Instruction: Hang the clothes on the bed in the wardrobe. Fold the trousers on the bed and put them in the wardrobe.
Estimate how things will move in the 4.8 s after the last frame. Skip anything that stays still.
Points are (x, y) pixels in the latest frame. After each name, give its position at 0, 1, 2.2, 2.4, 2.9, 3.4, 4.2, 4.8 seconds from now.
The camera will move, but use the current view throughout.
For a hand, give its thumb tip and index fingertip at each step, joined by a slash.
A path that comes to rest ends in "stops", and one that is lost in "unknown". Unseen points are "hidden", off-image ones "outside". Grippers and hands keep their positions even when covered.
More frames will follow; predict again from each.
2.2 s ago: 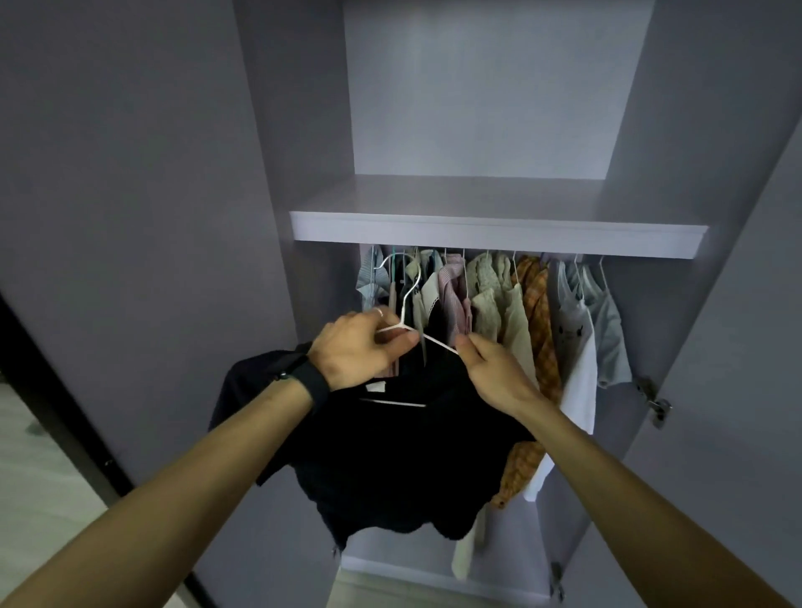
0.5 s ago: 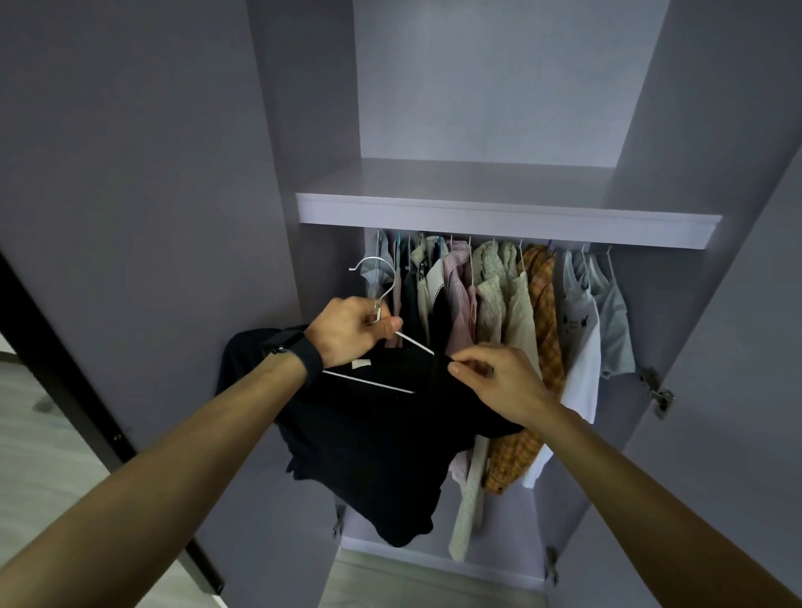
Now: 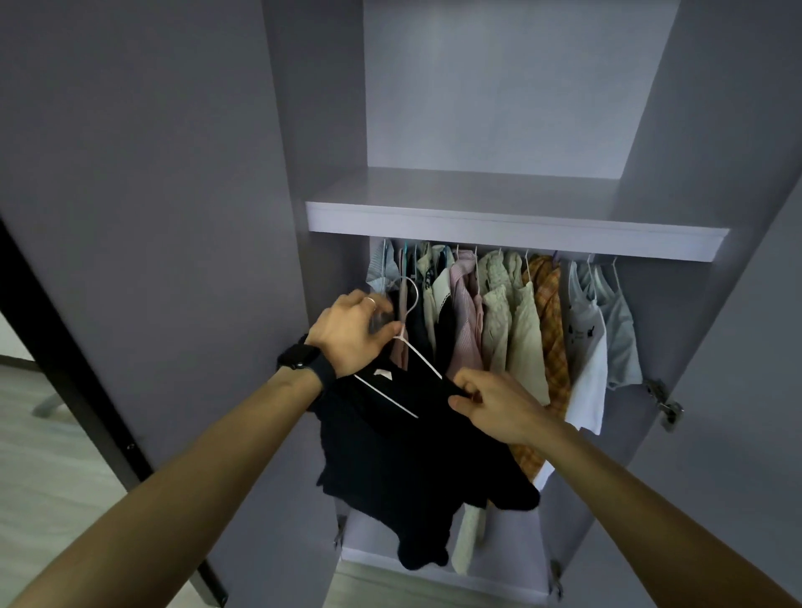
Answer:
black top on a white hanger: (407, 451) (332, 375) (342, 314) (333, 308) (349, 312) (349, 312) hidden hidden
left hand: (401, 323)/(390, 313) (284, 287)/(283, 245) (287, 288)/(285, 247) (279, 291)/(281, 252) (323, 419)/(316, 395) (267, 534)/(260, 508) unknown
right hand: (449, 398)/(462, 400) (347, 309)/(350, 311) (329, 319)/(337, 308) (323, 342)/(327, 330) (390, 402)/(380, 389) (345, 485)/(334, 480) unknown

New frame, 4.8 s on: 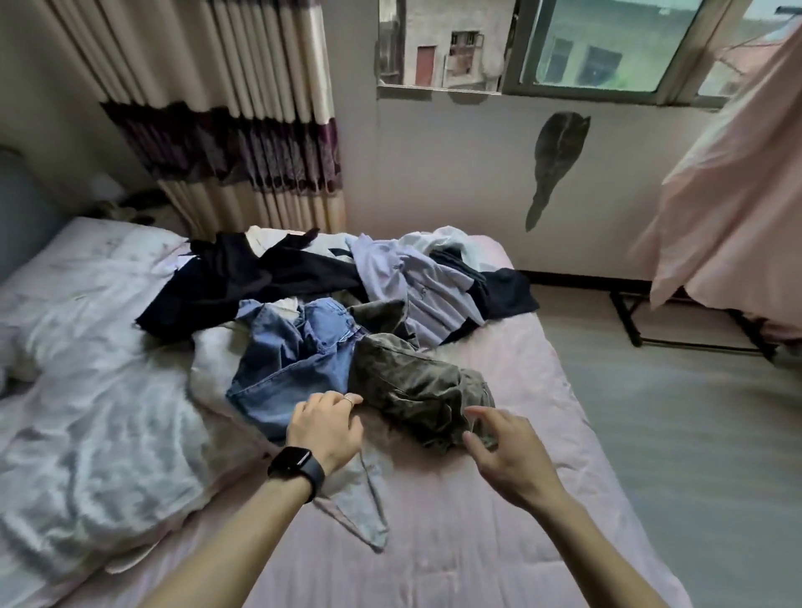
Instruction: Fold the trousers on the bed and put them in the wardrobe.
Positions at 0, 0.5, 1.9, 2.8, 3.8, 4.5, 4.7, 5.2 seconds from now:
camouflage cargo trousers: (414, 382) (414, 382) (465, 420) (482, 436) (441, 345) (551, 111) (562, 187) (530, 328)
left hand: (356, 415)/(360, 396) (375, 446)/(373, 429) (508, 349)/(503, 335) (521, 378)/(509, 320) (477, 208)/(480, 201) outside outside (652, 100)/(660, 102)
right hand: (464, 442)/(464, 417) (436, 427)/(445, 389) (555, 514)/(580, 448) (543, 351)/(537, 348) (599, 331)/(605, 348) outside outside (689, 98)/(694, 70)

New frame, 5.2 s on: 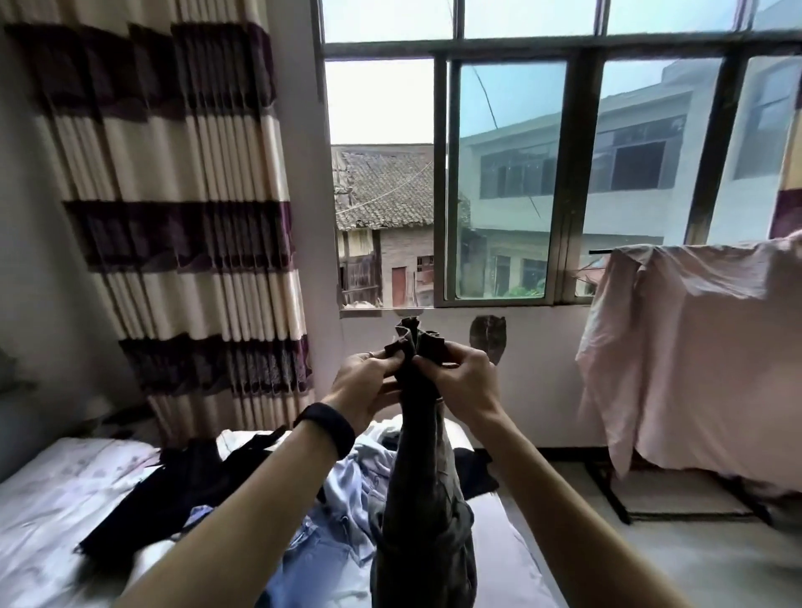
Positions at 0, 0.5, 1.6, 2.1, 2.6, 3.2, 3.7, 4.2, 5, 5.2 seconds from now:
camouflage cargo trousers: (424, 508) (403, 567) (397, 552) outside hidden outside (418, 552) (410, 572) outside outside
left hand: (402, 357)/(412, 355) (406, 420)/(403, 416) (300, 345)/(299, 327) (186, 287)/(194, 254) (49, 98)/(52, 70) (338, 442)/(335, 426) (378, 479)/(375, 471) (391, 520)/(388, 509) outside outside
right hand: (413, 357)/(419, 342) (416, 437)/(407, 413) (417, 385)/(424, 352) (397, 366)/(413, 324) (419, 220)/(443, 168) (444, 485)/(445, 453) (448, 490)/(447, 479) (430, 516)/(429, 506) outside outside

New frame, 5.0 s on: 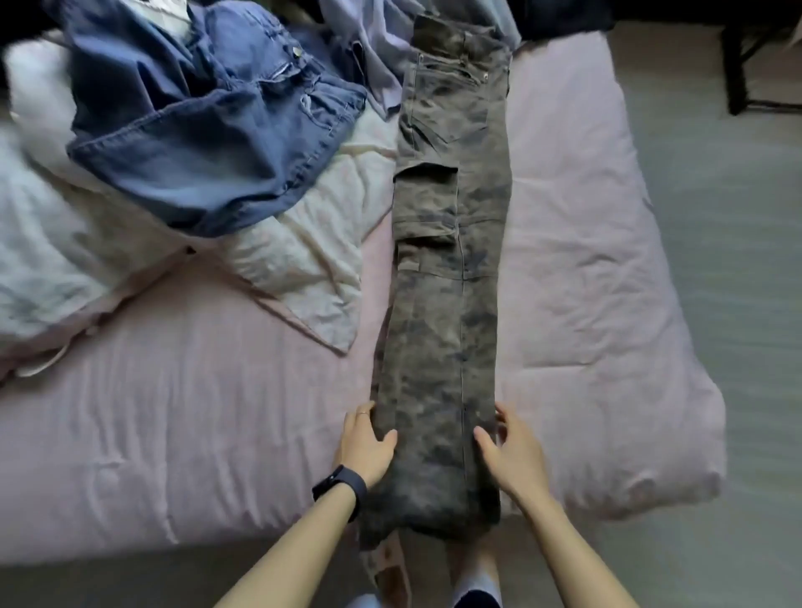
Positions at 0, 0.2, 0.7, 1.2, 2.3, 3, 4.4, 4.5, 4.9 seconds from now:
camouflage cargo trousers: (445, 276) (443, 296) (438, 348) (449, 381) (443, 406) (451, 418) (463, 308) (464, 286) (458, 222)
left hand: (395, 420)/(374, 394) (378, 497)/(358, 478) (361, 552)/(349, 547) (355, 595)/(338, 586) outside outside (391, 268)/(391, 243) (396, 243)/(396, 219) (405, 151)/(408, 136)
right hand: (476, 422)/(487, 401) (467, 503)/(484, 483) (482, 580)/(479, 574) outside outside outside (561, 275)/(555, 259) (553, 256)/(546, 231) (531, 150)/(519, 134)

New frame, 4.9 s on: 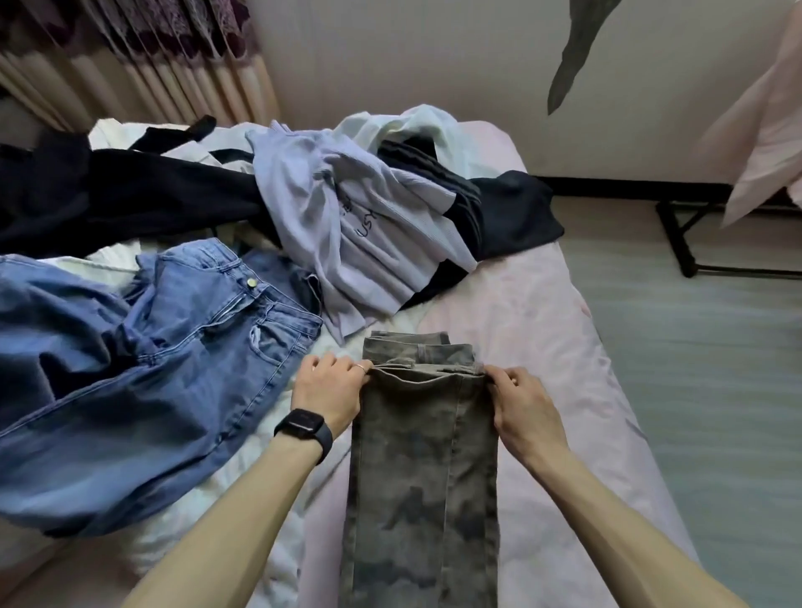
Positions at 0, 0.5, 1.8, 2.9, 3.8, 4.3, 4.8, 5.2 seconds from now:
camouflage cargo trousers: (421, 476) (419, 438) (420, 476) (420, 476) outside outside outside outside
left hand: (357, 390)/(359, 376) (354, 349)/(357, 339) (417, 544)/(415, 495) outside/(398, 600) outside outside (365, 574)/(355, 528) (384, 595)/(363, 542)
right hand: (497, 396)/(482, 374) (475, 360)/(464, 340) (425, 535)/(430, 488) outside/(425, 602) outside outside (452, 541)/(463, 528) (451, 572)/(470, 532)

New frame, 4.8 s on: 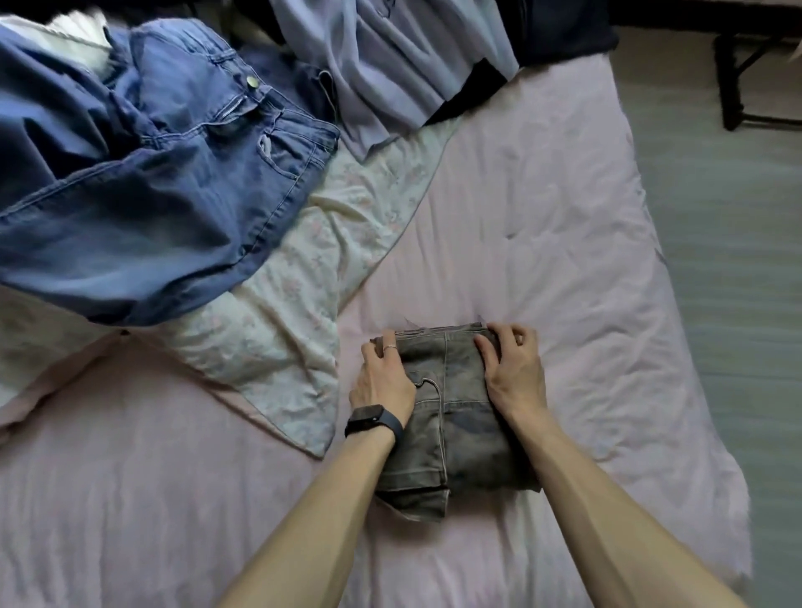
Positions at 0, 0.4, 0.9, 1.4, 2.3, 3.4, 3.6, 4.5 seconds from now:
camouflage cargo trousers: (449, 414) (453, 412) (446, 406) (446, 406) (449, 408) outside hidden hidden
left hand: (400, 364)/(387, 331) (421, 372)/(400, 333) (439, 398)/(432, 357) (435, 406)/(393, 366) (446, 403)/(398, 356) unknown
right hand: (480, 340)/(488, 331) (481, 357)/(499, 328) (455, 389)/(465, 349) (458, 392)/(497, 355) (453, 395)/(500, 354) outside unknown

